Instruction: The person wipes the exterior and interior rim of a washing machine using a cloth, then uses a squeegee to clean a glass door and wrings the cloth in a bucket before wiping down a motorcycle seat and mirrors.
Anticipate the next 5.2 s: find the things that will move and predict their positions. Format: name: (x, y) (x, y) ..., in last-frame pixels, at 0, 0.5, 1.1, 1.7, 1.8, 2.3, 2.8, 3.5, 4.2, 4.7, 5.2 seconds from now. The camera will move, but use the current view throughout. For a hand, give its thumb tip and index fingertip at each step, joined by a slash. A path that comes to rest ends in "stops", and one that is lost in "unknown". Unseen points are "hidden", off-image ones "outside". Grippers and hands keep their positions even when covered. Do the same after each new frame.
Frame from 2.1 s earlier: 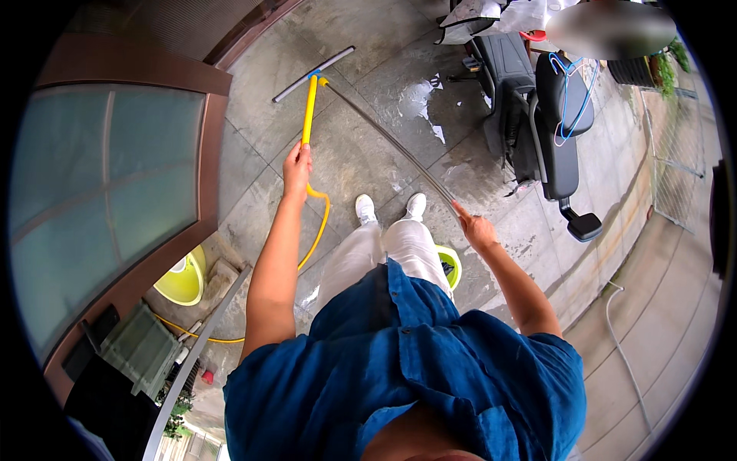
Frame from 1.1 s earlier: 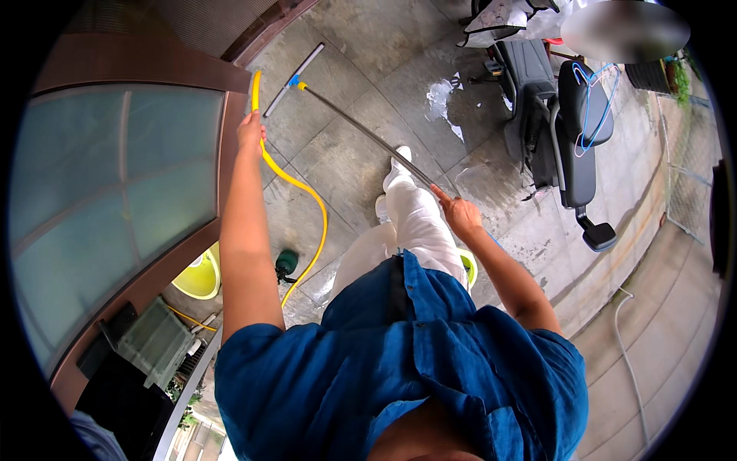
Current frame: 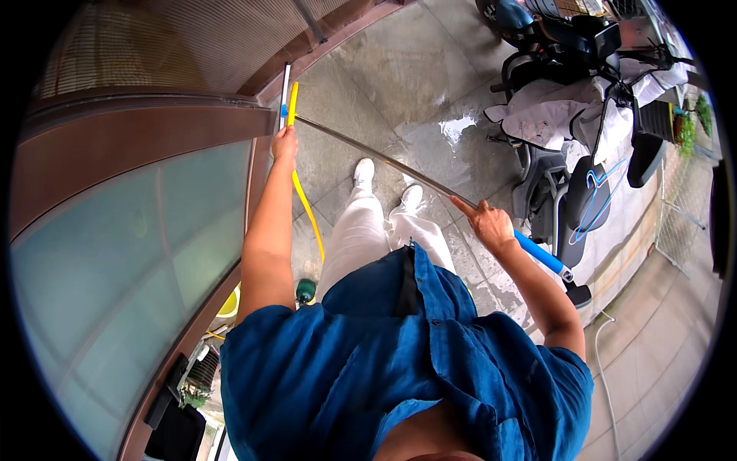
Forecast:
long-handled squeegee with blue grip: (397, 165) (389, 102) (385, 91) (388, 108) (378, 103) (366, 111) (359, 122) (369, 114) (399, 97) (419, 89) (440, 86)
yellow garden hose: (296, 179) (288, 172) (289, 173) (290, 163) (289, 161) (279, 167) (278, 169) (291, 154) (303, 126) (317, 114) (331, 109)
left hand: (292, 124)/(295, 128) (286, 122)/(289, 124) (290, 118)/(294, 120) (284, 106)/(289, 108) (282, 102)/(286, 105) (265, 105)/(269, 108) (264, 104)/(267, 107) (287, 81)/(290, 85) (313, 54)/(313, 58) (328, 49)/(331, 51) (347, 52)/(347, 52)
right hand: (473, 215)/(453, 193) (472, 133)/(462, 118) (460, 135)/(450, 114) (464, 173)/(457, 152) (451, 165)/(445, 144) (437, 177)/(432, 156) (435, 196)/(429, 172) (439, 182)/(434, 160) (467, 172)/(464, 152) (478, 155)/(475, 137) (493, 147)/(491, 129)

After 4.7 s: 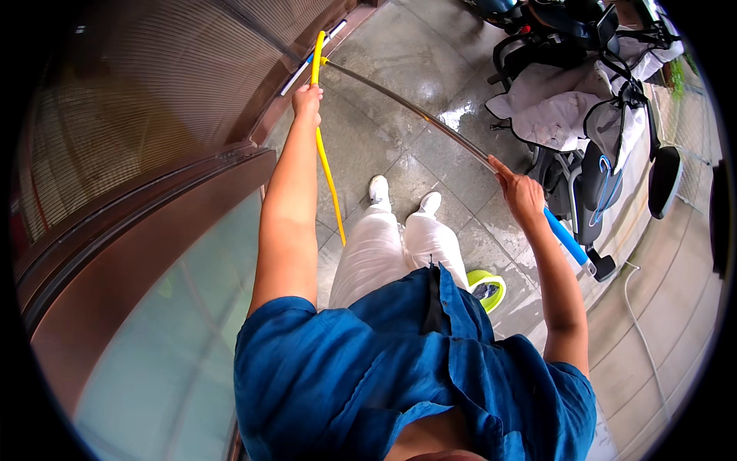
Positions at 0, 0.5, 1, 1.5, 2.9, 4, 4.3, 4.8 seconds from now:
long-handled squeegee with blue grip: (428, 118) (449, 110) (472, 109) (452, 105) (462, 130) (482, 166) (501, 206) (483, 211)
yellow garden hose: (322, 156) (332, 149) (329, 140) (334, 127) (334, 145) (351, 156) (364, 120) (364, 120)
left hand: (316, 84)/(319, 86) (337, 83)/(337, 82) (338, 81)/(334, 78) (344, 63)/(342, 60) (351, 84)/(351, 83) (379, 68)/(362, 61) (413, 147)/(400, 134) (489, 269)/(502, 262)
right hand: (499, 178)/(494, 158) (513, 166)/(508, 146) (529, 166)/(525, 145) (509, 171)/(506, 151) (518, 207)/(515, 187) (527, 260)/(527, 242) (534, 300)/(536, 285) (496, 317)/(504, 291)

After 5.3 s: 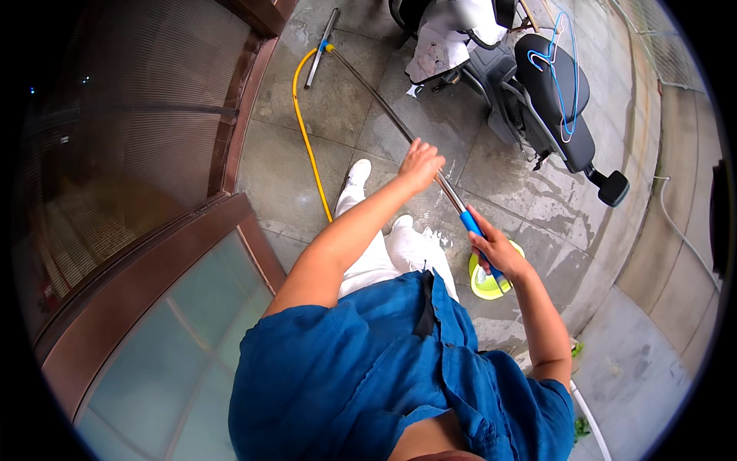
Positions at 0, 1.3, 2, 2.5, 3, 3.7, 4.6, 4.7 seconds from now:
long-handled squeegee with blue grip: (403, 130) (450, 166) (426, 202) (455, 253) (447, 264) (474, 257) (456, 296) (434, 277)
left hand: (438, 170)/(439, 167) (458, 241)/(461, 244) (429, 259)/(436, 259) (445, 282)/(450, 282) (446, 305)/(451, 305) (447, 286)/(453, 284) (450, 314)/(455, 312) (432, 288)/(435, 285)
right hand: (471, 239)/(471, 211) (474, 315)/(479, 291) (459, 333)/(464, 306) (468, 363)/(479, 333) (479, 378)/(487, 358) (455, 367)/(469, 351) (477, 385)/(484, 372) (467, 361)/(472, 348)

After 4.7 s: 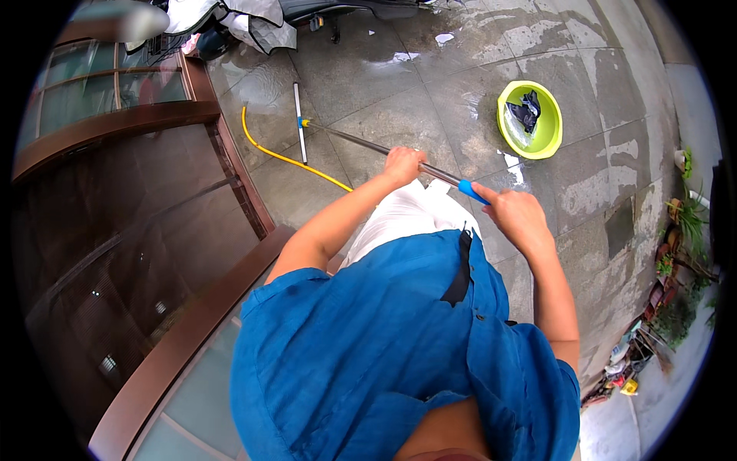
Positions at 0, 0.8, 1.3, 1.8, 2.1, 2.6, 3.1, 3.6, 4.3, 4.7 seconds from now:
long-handled squeegee with blue grip: (380, 149) (439, 123) (299, 120) (361, 105) (288, 113) (331, 125) (315, 85) (376, 105) (518, 110) (393, 132)
left hand: (421, 167)/(424, 163) (491, 159)/(497, 150) (334, 132)/(337, 124) (422, 122)/(422, 111) (333, 117)/(320, 105) (384, 131)/(385, 118) (346, 92)/(349, 88) (409, 128)/(415, 123) (544, 150)/(553, 145) (426, 150)/(431, 145)
right hand: (490, 210)/(481, 187) (570, 237)/(572, 207) (395, 172)/(374, 158) (494, 190)/(480, 160) (370, 152)/(360, 138) (462, 162)/(443, 139) (396, 140)/(389, 119) (490, 189)/(486, 165) (615, 260)/(615, 230) (523, 218)/(519, 199)

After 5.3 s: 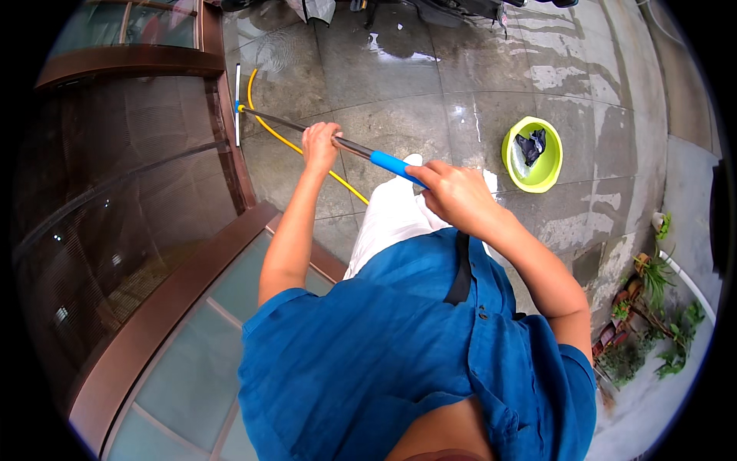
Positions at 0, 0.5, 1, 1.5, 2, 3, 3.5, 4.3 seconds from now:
long-handled squeegee with blue grip: (320, 135) (362, 124) (456, 122) (462, 151) (557, 206) (578, 204) (531, 178) (524, 264)
yellow garden hose: (282, 139) (285, 136) (361, 109) stops
left hand: (339, 135)/(336, 131) (389, 130)/(386, 124) (477, 149)/(482, 142) (452, 161)/(456, 159) (534, 212)/(540, 214) (555, 216)/(562, 211) (501, 175)/(508, 169) (517, 259)/(519, 252)
right hand: (429, 189)/(416, 174) (474, 184)/(459, 163) (574, 256)/(570, 228) (535, 251)/(535, 235) (562, 311)/(568, 299) (591, 301)/(596, 288) (569, 254)/(569, 240) (569, 320)/(569, 311)

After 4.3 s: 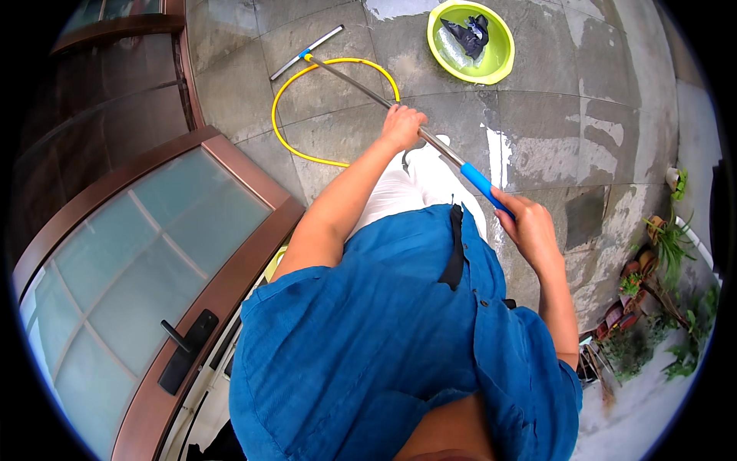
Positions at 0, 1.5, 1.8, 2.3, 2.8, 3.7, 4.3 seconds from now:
long-handled squeegee with blue grip: (401, 115) (548, 215) (468, 204) (542, 250) (494, 239) (450, 232) (533, 269)
yellow garden hose: (274, 115) (274, 115) (274, 115) (274, 115) (274, 115) (393, 178) (549, 365)
left hand: (419, 132)/(422, 123) (572, 233)/(571, 229) (477, 202)/(482, 196) (554, 277)/(558, 275) (499, 249)/(504, 243) (453, 221)/(449, 211) (523, 253)/(524, 244)
right hand: (499, 214)/(495, 193) (646, 311)/(647, 311) (557, 279)/(563, 277) (593, 371)/(600, 366) (563, 338)/(571, 331) (524, 308)/(521, 294) (555, 351)/(560, 342)

